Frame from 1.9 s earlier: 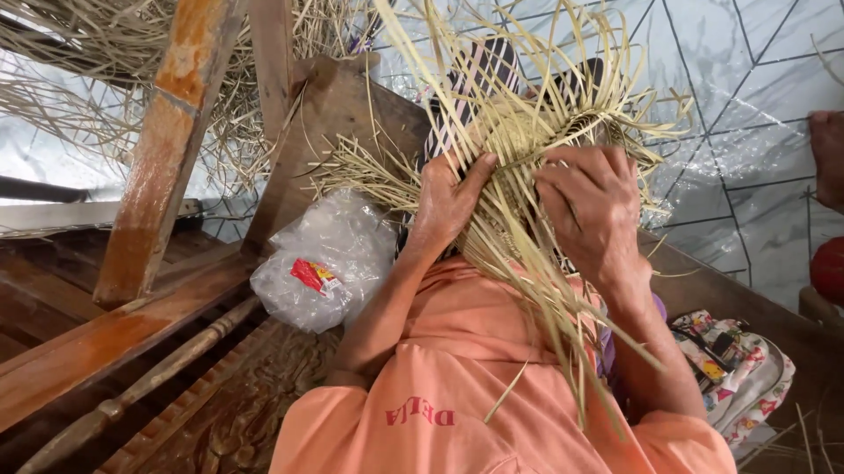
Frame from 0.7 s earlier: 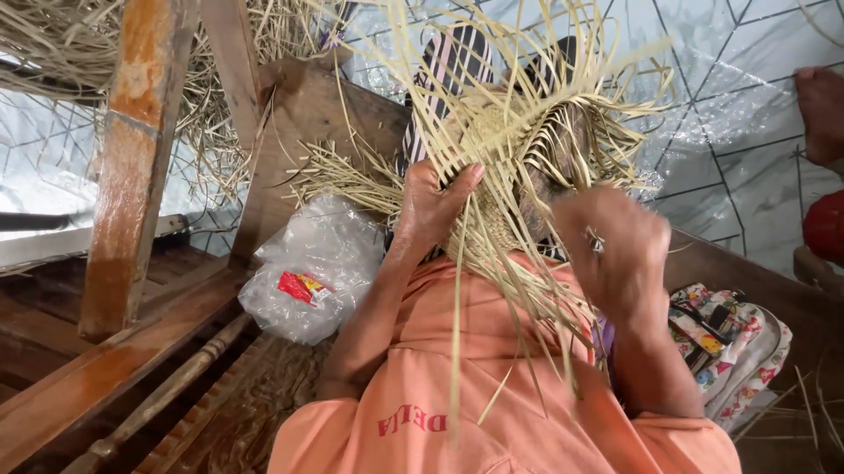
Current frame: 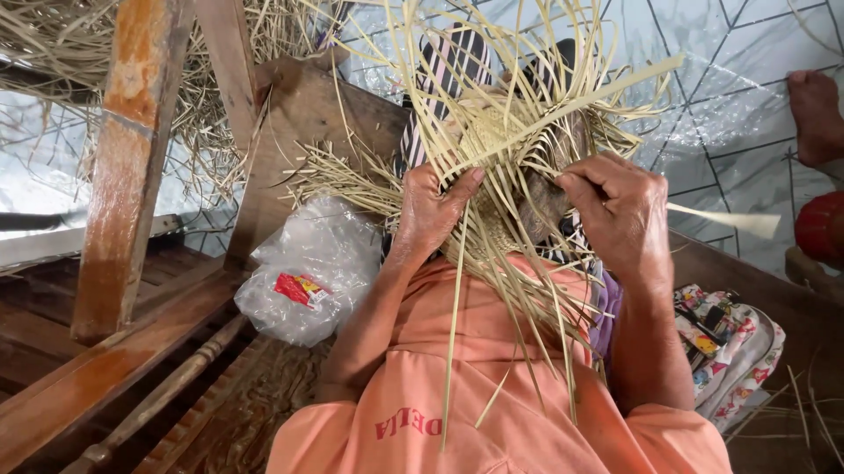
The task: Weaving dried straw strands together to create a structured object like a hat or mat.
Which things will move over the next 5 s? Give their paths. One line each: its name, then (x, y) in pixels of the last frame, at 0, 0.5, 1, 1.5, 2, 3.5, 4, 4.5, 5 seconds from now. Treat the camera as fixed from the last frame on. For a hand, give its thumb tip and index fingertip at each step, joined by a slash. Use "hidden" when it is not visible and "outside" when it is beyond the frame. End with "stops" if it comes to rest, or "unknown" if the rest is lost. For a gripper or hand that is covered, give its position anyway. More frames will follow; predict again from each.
left hand: (478, 175)/(477, 187) (478, 170)/(482, 169) (479, 172)/(478, 176) (479, 178)/(480, 178) (486, 177)/(488, 162) (464, 182)/(439, 181) (434, 187)/(431, 202) (437, 194)/(438, 199) (444, 205)/(446, 209)
right hand: (569, 169)/(559, 184) (534, 142)/(523, 143) (533, 141)/(537, 146) (455, 75)/(488, 89) (477, 42)/(470, 24) (486, 219)/(475, 213) (400, 240)/(395, 231) (367, 327)/(372, 324) (648, 212)/(653, 194)

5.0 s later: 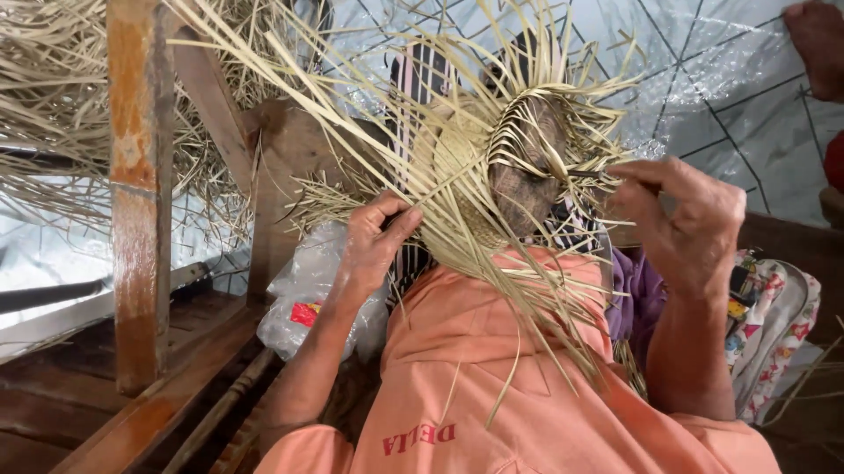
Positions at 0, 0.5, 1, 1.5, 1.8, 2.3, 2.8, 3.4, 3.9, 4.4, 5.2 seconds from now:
left hand: (419, 216)/(422, 219) (425, 198)/(424, 215) (425, 202)/(428, 210) (426, 203)/(424, 219) (427, 206)/(427, 221) (423, 203)/(424, 225) (416, 204)/(416, 228) (407, 192)/(400, 192) (412, 192)/(432, 206) (424, 195)/(431, 213) (427, 182)/(431, 194)
right hand: (612, 190)/(611, 172) (482, 282)/(500, 254) (634, 234)/(632, 227) (785, 210)/(779, 222) (488, 223)/(482, 213) (433, 193)/(417, 196) (420, 187)/(436, 190) (413, 187)/(393, 180) (435, 208)/(422, 207) (420, 174)/(415, 183) (433, 199)/(430, 197)

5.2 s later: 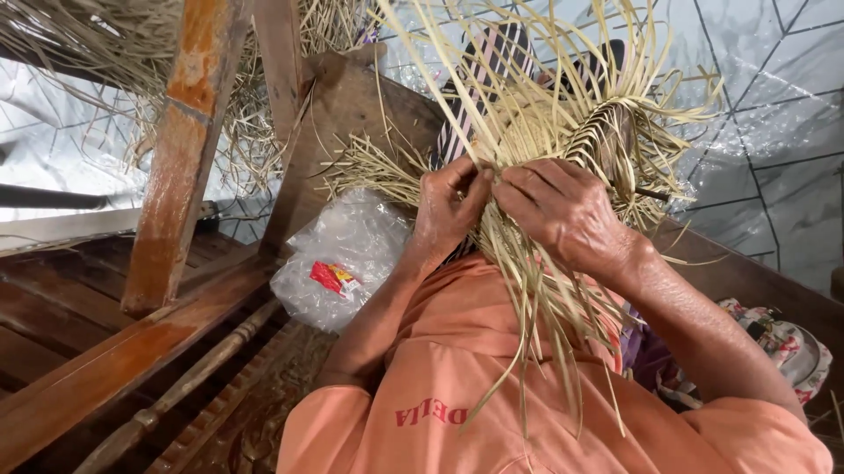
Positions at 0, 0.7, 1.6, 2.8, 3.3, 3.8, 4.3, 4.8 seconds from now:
left hand: (492, 167)/(492, 181) (492, 175)/(492, 175) (496, 170)/(497, 183) (497, 174)/(506, 186) (499, 180)/(505, 187) (500, 180)/(510, 187) (505, 177)/(508, 184) (505, 170)/(504, 175)
right hand: (498, 186)/(494, 184) (507, 166)/(521, 174) (535, 186)/(525, 169) (516, 187)/(512, 195) (508, 181)/(510, 192) (515, 208)/(509, 204) (515, 179)/(514, 185) (518, 154)/(520, 148)

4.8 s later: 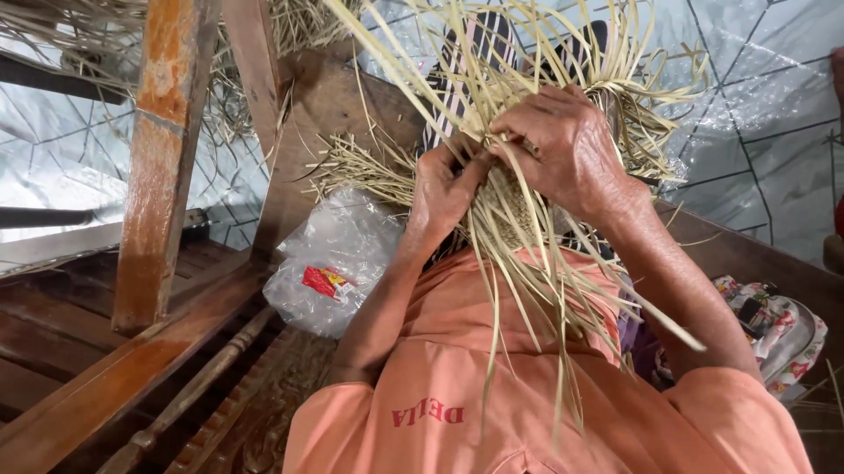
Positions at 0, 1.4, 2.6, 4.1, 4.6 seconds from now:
right hand: (498, 142)/(499, 135) (514, 160)/(498, 159) (489, 143)/(495, 140) (541, 130)/(553, 140) (478, 135)/(497, 133)

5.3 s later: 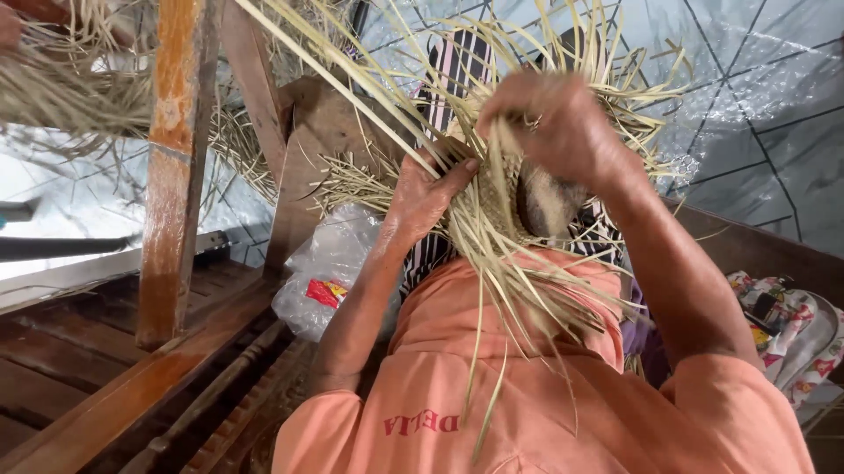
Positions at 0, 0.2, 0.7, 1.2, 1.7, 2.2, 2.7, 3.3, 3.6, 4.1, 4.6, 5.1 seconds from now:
left hand: (477, 165)/(476, 166) (474, 165)/(473, 163) (468, 158)/(468, 155) (469, 152)/(454, 147) (476, 175)/(479, 164) (474, 169)/(478, 174) (480, 163)/(488, 150) (489, 160)/(490, 162) (493, 155)/(497, 152) (501, 154)/(492, 161) (498, 153)/(496, 134) (494, 148)/(492, 149)
right hand: (486, 117)/(490, 131) (489, 130)/(508, 133) (474, 143)/(501, 153) (477, 142)/(491, 146) (473, 149)/(483, 154) (486, 175)/(466, 173) (483, 146)/(480, 131) (499, 144)/(502, 150) (494, 134)/(501, 133) (514, 146)/(510, 158) (513, 101)/(525, 115) (494, 132)/(518, 134)

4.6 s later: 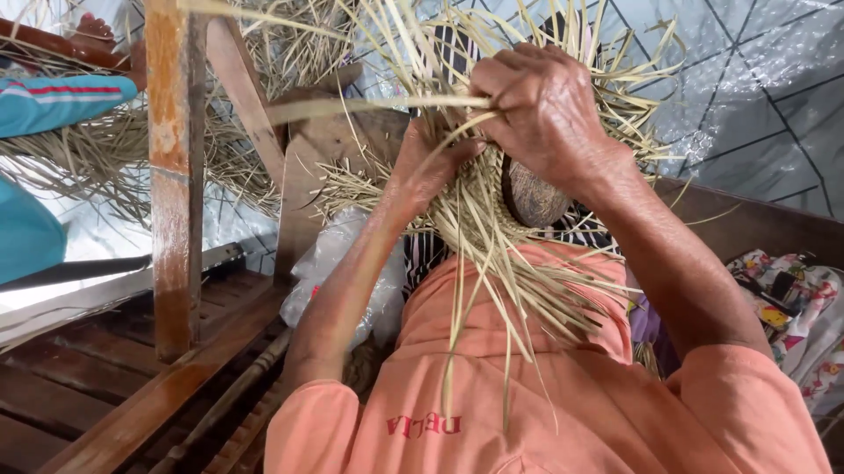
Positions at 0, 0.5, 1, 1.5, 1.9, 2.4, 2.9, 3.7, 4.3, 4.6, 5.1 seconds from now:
left hand: (479, 150)/(475, 131) (472, 145)/(471, 147) (477, 146)/(478, 154) (484, 146)/(480, 146) (483, 135)/(475, 142) (489, 150)/(488, 127) (486, 151)/(485, 152) (485, 138)/(479, 158) (488, 154)/(485, 158) (493, 152)/(487, 151) (491, 149)/(492, 141)
right hand: (485, 97)/(498, 110) (465, 131)/(489, 131) (510, 141)/(506, 135) (498, 140)/(501, 140) (489, 104)/(482, 111) (497, 140)/(498, 123) (487, 120)/(491, 113) (497, 153)/(504, 156) (529, 138)/(536, 143) (484, 108)/(495, 109) (498, 129)/(506, 121)

